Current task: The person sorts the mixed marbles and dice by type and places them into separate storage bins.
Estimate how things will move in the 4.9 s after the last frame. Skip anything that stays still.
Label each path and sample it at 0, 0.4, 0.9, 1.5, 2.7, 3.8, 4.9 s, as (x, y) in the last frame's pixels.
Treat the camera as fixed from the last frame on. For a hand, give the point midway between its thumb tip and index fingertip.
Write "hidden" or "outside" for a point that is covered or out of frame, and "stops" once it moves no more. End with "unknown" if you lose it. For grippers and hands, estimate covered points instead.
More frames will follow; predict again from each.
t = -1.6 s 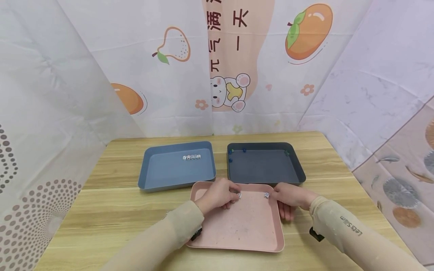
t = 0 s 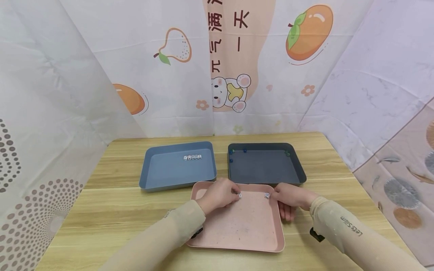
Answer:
white die: (240, 196) (239, 196) (234, 188) (210, 170) (180, 158) stops
left hand: (239, 199) (238, 201) (233, 191) (207, 171) (176, 160) (177, 160) (237, 178)

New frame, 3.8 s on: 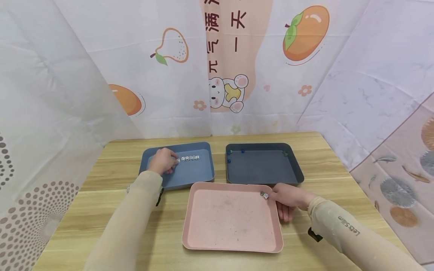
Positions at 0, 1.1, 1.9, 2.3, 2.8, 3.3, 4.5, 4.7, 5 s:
white die: (266, 196) (266, 196) (266, 196) (266, 196) (266, 196) (266, 201) (260, 200) (252, 194) (234, 180)
left hand: (174, 161) (235, 179) (253, 197) (261, 198) (265, 199) (266, 205) (260, 203) (252, 197) (232, 184)

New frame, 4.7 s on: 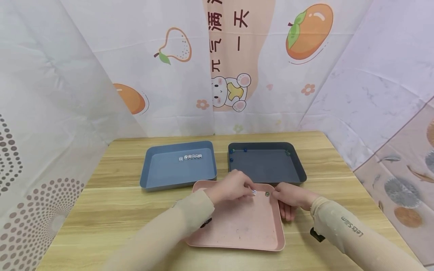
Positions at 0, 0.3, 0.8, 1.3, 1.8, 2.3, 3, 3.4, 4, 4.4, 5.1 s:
white die: (254, 193) (236, 178) (203, 165) (179, 160) stops
left hand: (254, 195) (235, 182) (201, 167) (178, 162) (173, 161) (173, 162) (215, 164) (246, 187) (266, 198) stops

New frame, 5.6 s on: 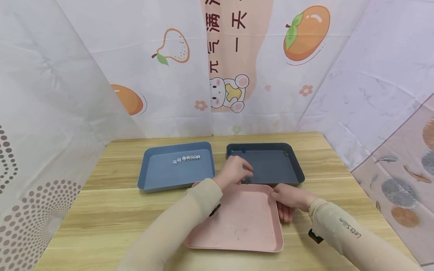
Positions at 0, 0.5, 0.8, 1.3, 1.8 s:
clear glass marble: (252, 171) (245, 162) (245, 158) hidden hidden
left hand: (252, 174) (245, 163) (245, 159) (245, 159) unknown

